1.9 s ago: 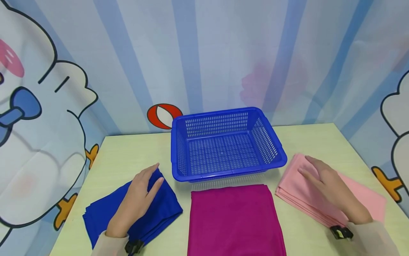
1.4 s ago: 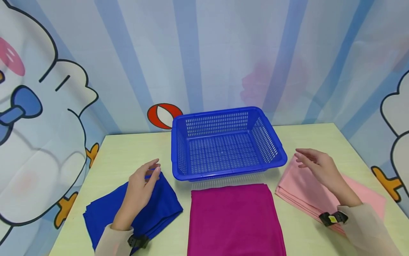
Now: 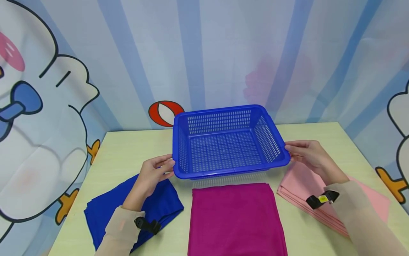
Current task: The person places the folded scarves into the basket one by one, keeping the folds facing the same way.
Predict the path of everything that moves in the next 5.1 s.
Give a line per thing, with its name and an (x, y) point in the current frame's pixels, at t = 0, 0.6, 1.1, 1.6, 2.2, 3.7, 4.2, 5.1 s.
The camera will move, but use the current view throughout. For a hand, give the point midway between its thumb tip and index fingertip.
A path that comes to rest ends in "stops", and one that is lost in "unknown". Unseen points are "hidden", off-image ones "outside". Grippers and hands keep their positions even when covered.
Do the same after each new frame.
left hand: (175, 156) (175, 155) (174, 155) (173, 155) (173, 155) (173, 157) (168, 163) (176, 182)
right hand: (278, 144) (277, 145) (278, 144) (278, 144) (278, 144) (280, 144) (286, 146) (283, 172)

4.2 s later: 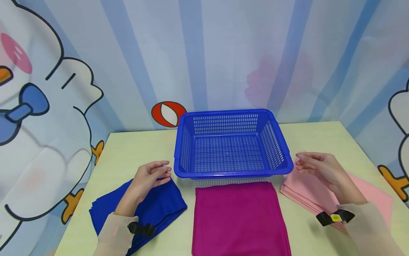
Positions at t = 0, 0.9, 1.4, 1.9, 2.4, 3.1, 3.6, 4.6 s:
left hand: (170, 161) (177, 180) (184, 189) (192, 194) (194, 195) (198, 201) stops
right hand: (291, 154) (285, 180) (279, 193) (277, 197) (274, 195) (270, 200) (269, 202) (266, 200)

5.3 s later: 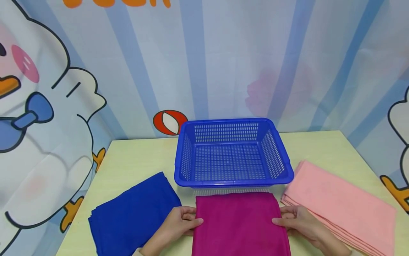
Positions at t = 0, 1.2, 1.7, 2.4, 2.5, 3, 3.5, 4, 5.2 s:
folded magenta scarf: (240, 229) (240, 230) (241, 230) (241, 232) (241, 232) (241, 232) (243, 232) (245, 231) (243, 211)
left hand: (200, 209) (201, 206) (201, 206) (199, 207) (198, 207) (196, 206) (196, 206) (195, 203) (192, 183)
right hand: (267, 209) (267, 206) (270, 206) (272, 206) (272, 206) (274, 208) (278, 208) (282, 206) (281, 180)

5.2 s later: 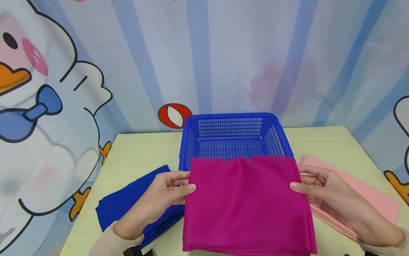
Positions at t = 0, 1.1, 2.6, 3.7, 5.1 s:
folded magenta scarf: (247, 203) (244, 180) (240, 152) (239, 141) (236, 138)
left hand: (196, 176) (194, 157) (190, 134) (193, 125) (198, 124)
right hand: (284, 174) (280, 151) (273, 125) (268, 117) (263, 115)

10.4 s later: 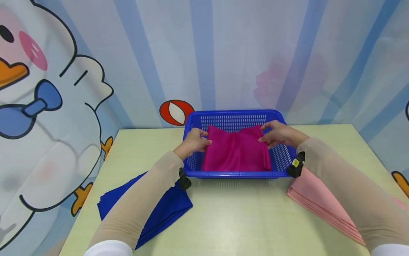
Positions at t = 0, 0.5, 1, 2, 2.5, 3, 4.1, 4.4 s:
right hand: (254, 135) (256, 136) (256, 137) (256, 137) (256, 135) (256, 136) (253, 144) (252, 148)

